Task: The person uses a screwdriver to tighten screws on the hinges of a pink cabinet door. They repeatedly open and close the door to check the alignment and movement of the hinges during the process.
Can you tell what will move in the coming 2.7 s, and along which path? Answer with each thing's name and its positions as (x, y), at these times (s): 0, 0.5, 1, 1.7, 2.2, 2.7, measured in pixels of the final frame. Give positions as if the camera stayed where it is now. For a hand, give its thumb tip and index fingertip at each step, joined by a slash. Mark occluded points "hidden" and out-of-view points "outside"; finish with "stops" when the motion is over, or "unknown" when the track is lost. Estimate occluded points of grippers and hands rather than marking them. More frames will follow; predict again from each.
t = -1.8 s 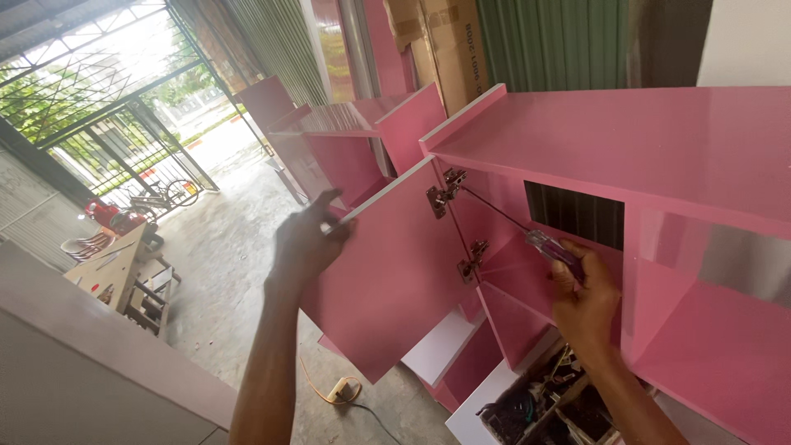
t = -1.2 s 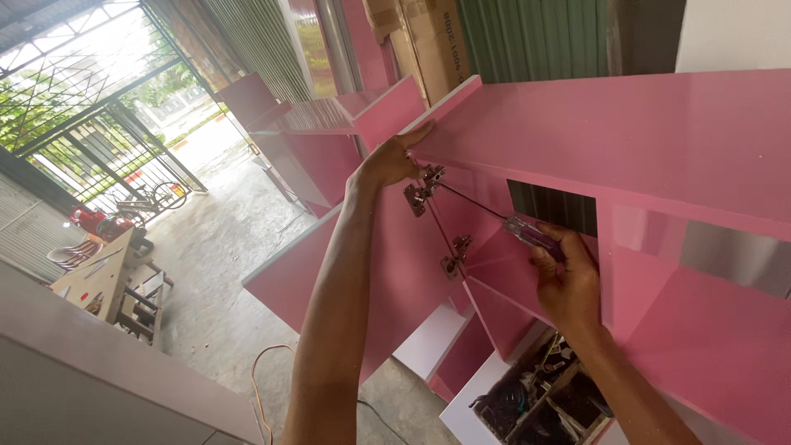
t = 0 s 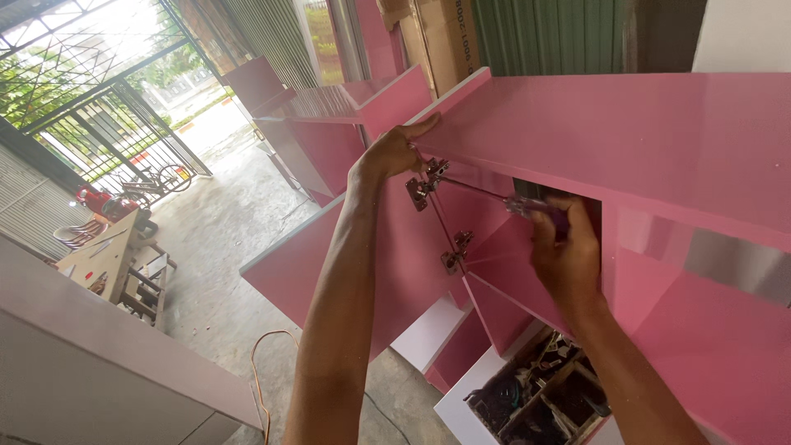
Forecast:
left hand: (435, 174)/(452, 117) (435, 174)/(451, 117) (434, 175)/(452, 119) (437, 176)/(451, 120) (434, 173)/(450, 117) (419, 175)/(448, 117)
right hand: (537, 217)/(541, 213) (542, 210)/(568, 200) (537, 211)/(558, 201) (538, 216)/(550, 206) (546, 204)/(552, 204) (557, 207)/(566, 206)

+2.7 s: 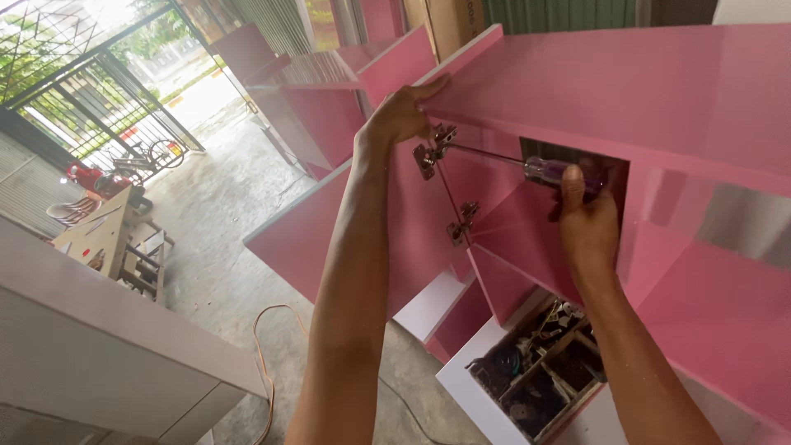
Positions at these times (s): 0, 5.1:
pink hinged cabinet door: (391, 241) (564, 217)
left hand: (425, 143)/(456, 79) (532, 144)/(560, 110)

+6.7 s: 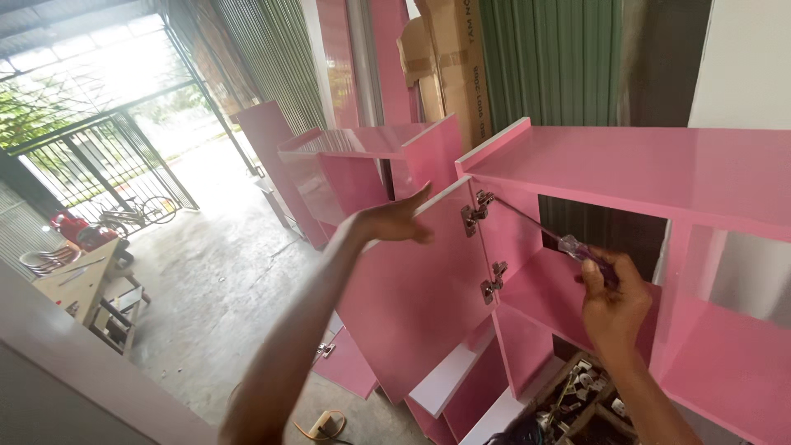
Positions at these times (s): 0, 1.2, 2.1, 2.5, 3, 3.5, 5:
left hand: (431, 246)/(430, 187) (479, 205)/(497, 160) (480, 204)/(500, 158) (482, 204)/(504, 158) (482, 205)/(505, 160) (483, 205)/(505, 158) (466, 203)/(494, 161)
right hand: (591, 265)/(592, 256) (590, 248)/(587, 246) (581, 248)/(584, 246) (574, 253)/(585, 253) (579, 251)/(586, 244) (579, 248)/(585, 239) (605, 241)/(605, 239)

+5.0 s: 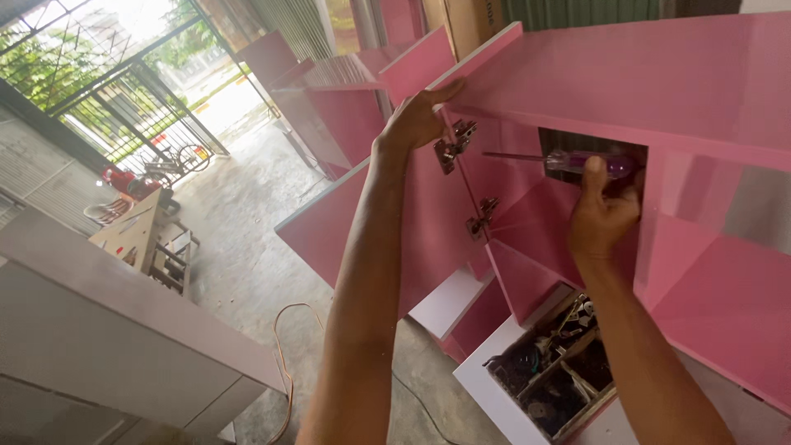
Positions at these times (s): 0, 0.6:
purple-handled screwdriver: (554, 159) (562, 244)
right hand: (600, 161)/(605, 158) (612, 249)/(589, 261)

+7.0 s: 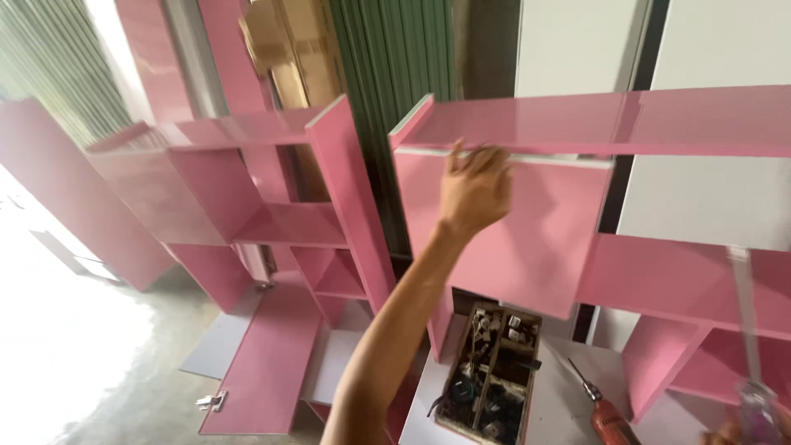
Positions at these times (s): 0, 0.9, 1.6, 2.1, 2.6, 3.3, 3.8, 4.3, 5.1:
purple-handled screwdriver: (754, 377) (735, 397) (707, 343) (542, 251) (486, 212) (477, 205) (484, 208) (480, 207) (477, 209)
pink hinged cabinet door: (507, 232) (512, 221) (513, 238) (444, 293) (369, 284) (378, 275) stops
left hand: (506, 173)/(511, 161) (586, 189)/(594, 144) (597, 207)/(599, 168) (406, 306)/(438, 276) (352, 227)/(352, 188) (417, 188)/(422, 126) (412, 185)/(422, 129) stops
right hand: outside/(781, 367) outside/(756, 425) (735, 354)/(697, 376) (579, 278)/(573, 265) (515, 227)/(511, 217) (508, 218)/(501, 211) (513, 220)/(506, 210) (509, 222)/(502, 212) (506, 220)/(498, 212)

